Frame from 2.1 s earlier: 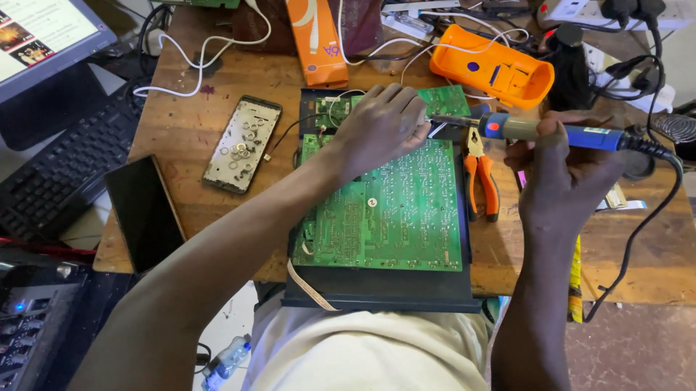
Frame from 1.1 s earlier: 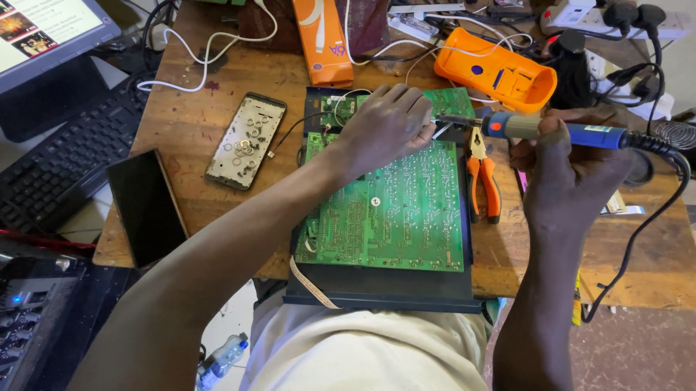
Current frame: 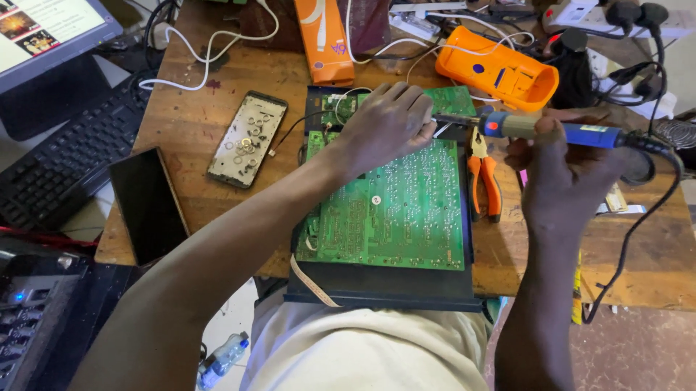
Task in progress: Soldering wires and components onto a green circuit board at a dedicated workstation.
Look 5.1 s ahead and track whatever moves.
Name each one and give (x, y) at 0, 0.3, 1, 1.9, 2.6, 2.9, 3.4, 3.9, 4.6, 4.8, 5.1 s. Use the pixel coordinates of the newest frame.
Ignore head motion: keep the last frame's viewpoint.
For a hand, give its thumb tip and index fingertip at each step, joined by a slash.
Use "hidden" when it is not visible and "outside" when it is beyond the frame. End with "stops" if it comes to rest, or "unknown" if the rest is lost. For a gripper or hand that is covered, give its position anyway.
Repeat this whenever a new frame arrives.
blue and grey soldering iron: (532, 127) (535, 128) (537, 128) (539, 129) (581, 99) (500, 79) (475, 74) (475, 75) (480, 74) (484, 73) (486, 72)
right hand: (551, 118)/(541, 131) (551, 115)/(538, 125) (554, 116)/(539, 125) (557, 119)/(543, 124) (581, 115)/(594, 103) (460, 121)/(488, 88) (440, 117)/(457, 104) (442, 113)/(461, 112) (447, 112)/(465, 111) stops

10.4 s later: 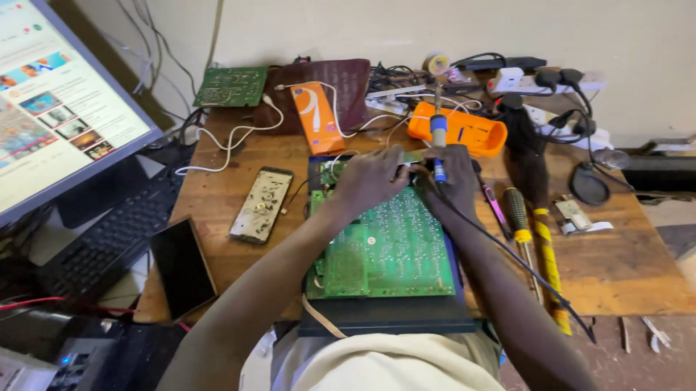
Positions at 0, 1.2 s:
blue and grey soldering iron: (438, 134) (487, 112)
small green circuit board with white wires: (412, 156) (420, 133)
left hand: (403, 170)/(394, 165) (437, 59)/(438, 51)
right hand: (408, 168)/(426, 158) (459, 132)/(474, 128)

